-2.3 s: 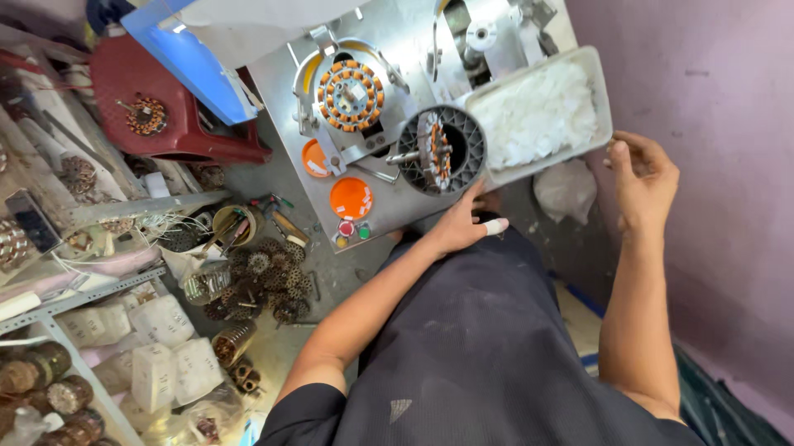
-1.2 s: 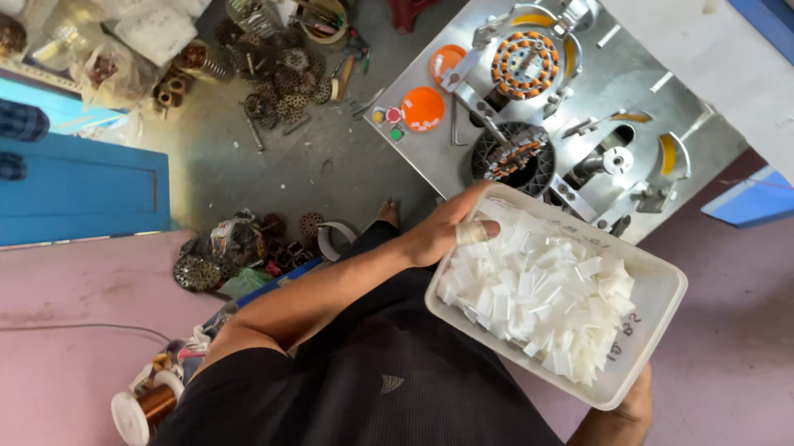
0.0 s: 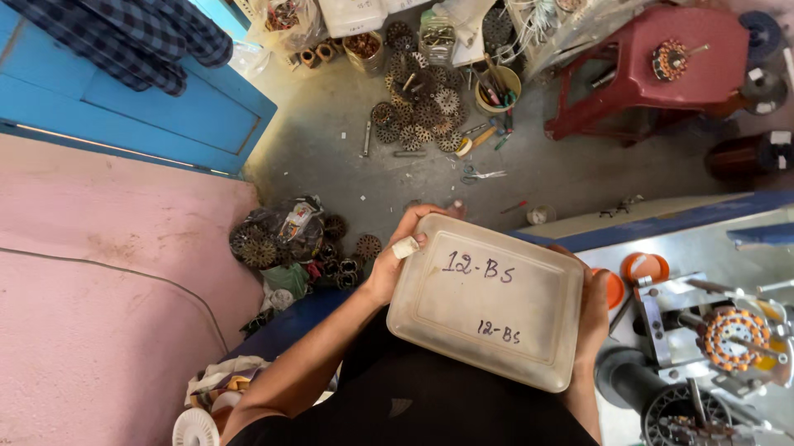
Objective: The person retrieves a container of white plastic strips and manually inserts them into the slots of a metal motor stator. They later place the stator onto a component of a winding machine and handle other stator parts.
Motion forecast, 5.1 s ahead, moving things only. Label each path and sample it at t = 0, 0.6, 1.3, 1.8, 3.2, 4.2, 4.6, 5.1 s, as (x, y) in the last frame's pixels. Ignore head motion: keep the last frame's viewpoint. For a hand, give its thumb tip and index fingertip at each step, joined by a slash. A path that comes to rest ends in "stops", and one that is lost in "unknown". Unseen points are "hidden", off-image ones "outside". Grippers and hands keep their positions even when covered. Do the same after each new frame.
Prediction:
translucent plastic container of white strips: (484, 305) (489, 148) (497, 66) (451, 106) hidden hidden hidden hidden
container lid marked 12-BS: (486, 299) (487, 150) (496, 69) (451, 104) hidden hidden hidden hidden
left hand: (421, 238)/(443, 213) (420, 91)/(418, 64) (456, 64)/(433, 49) (416, 97)/(402, 110) (528, 132)/(535, 131) outside outside (703, 354)/(748, 337)
right hand: (605, 271)/(561, 245) (566, 103)/(543, 99) (573, 84)/(553, 86) (485, 110)/(482, 124) (511, 317)/(505, 313) outside outside outside

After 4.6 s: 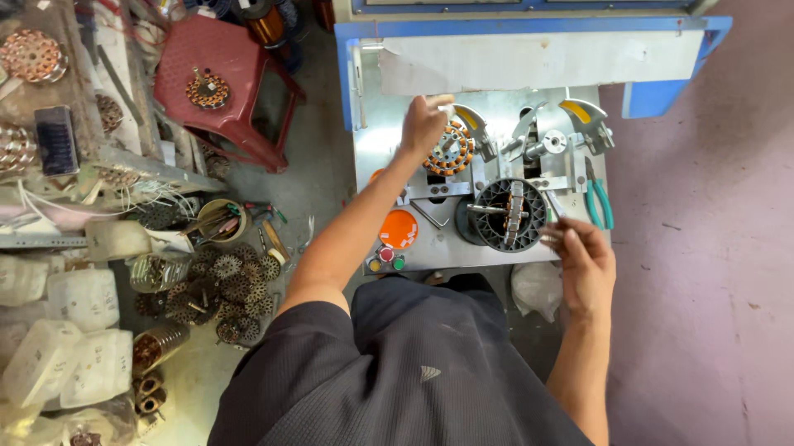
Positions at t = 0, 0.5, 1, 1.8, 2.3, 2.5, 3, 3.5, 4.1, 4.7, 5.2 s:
partly wound stator with white slot insulation: (514, 213) (514, 213) (514, 213) (500, 225) (509, 217) stops
metal hex key: (429, 216) (429, 216) (429, 216) (429, 216) (429, 216) (429, 216) (423, 225) (441, 247) (443, 212) (451, 206) (450, 200)
left hand: (448, 112)/(452, 98) (447, 177)/(432, 146) (472, 212)/(461, 175) (478, 217)/(483, 210) (460, 261)/(466, 231) (410, 251)/(413, 231) (403, 235)/(408, 226) (440, 237)/(437, 223) (450, 186)/(457, 180) (448, 174)/(450, 170) (449, 173)/(449, 166)
right hand: (569, 235)/(564, 224) (432, 111)/(429, 111) (479, 163)/(470, 145) (506, 205)/(501, 205) (471, 148)/(466, 131) (486, 210)/(487, 200) (433, 242)/(442, 237) (444, 252)/(452, 248) (445, 210)/(445, 212) (453, 199)/(447, 205) (455, 186)/(448, 198)

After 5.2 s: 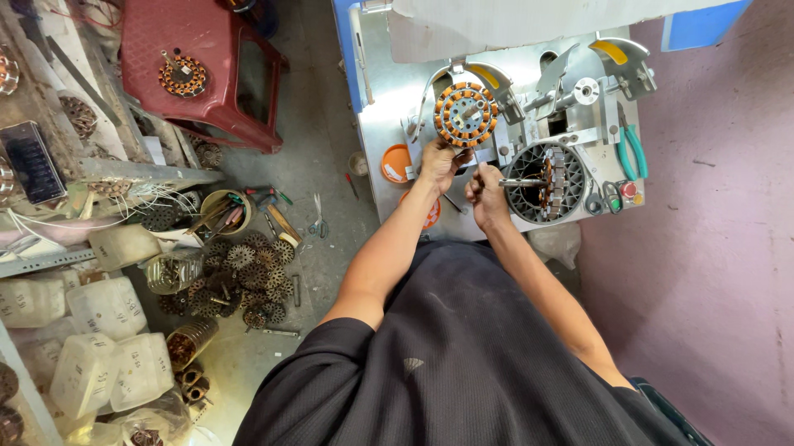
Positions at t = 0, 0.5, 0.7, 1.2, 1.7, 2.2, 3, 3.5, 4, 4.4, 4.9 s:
fully wound copper stator: (465, 114) (470, 114) (472, 114) (503, 99) (538, 141) (573, 162) (562, 180) stops
partly wound stator with white slot insulation: (553, 182) (553, 182) (553, 182) (553, 182) (543, 182) (633, 189) (574, 156) (458, 142) (464, 124) (466, 119) (458, 125)
metal hex key: (476, 167) (475, 192) (474, 200) stops
left hand: (469, 135)/(468, 127) (465, 135)/(454, 119) (483, 107)/(471, 107) (493, 89)/(476, 94) (479, 115)/(493, 124) (537, 154)/(533, 154) (512, 160)/(517, 137) (442, 156)/(428, 134) (455, 149)/(447, 148) (458, 142)/(451, 131) (470, 140)/(457, 127)
right hand: (479, 150)/(472, 164) (480, 202)/(485, 207) (474, 214)/(490, 216) (533, 243)/(540, 232) (522, 216)/(543, 180) (637, 209)/(624, 194) (586, 196)/(573, 157) (463, 148)/(474, 121) (477, 127)/(490, 101) (486, 122)/(492, 94) (435, 100)/(461, 80)

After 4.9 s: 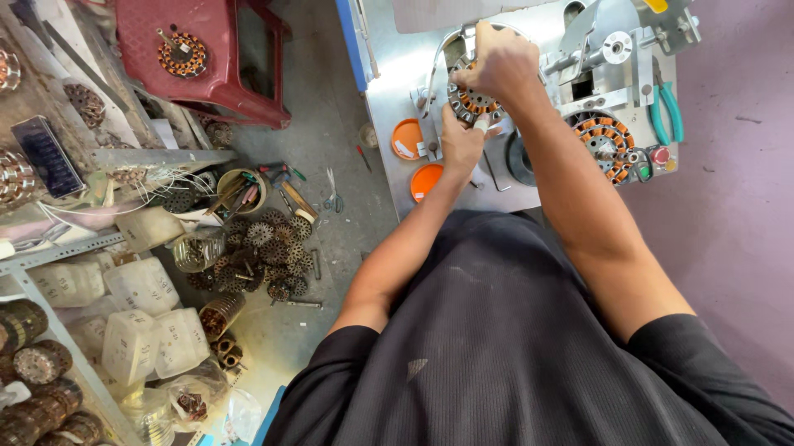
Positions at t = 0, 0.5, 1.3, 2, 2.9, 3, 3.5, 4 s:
left hand: (488, 108)/(473, 95) (490, 105)/(476, 90) (482, 92)/(455, 89) (483, 94)/(464, 92) (498, 119)/(438, 75) (495, 120)/(436, 78) (497, 122)/(433, 84) (502, 117)/(433, 91)
right hand: (449, 66)/(477, 41) (490, 44)/(485, 42) (498, 99)/(500, 99) (477, 77)/(482, 67) (496, 107)/(498, 97) (493, 128)/(494, 118) (483, 181)/(492, 166) (488, 180)/(503, 171)

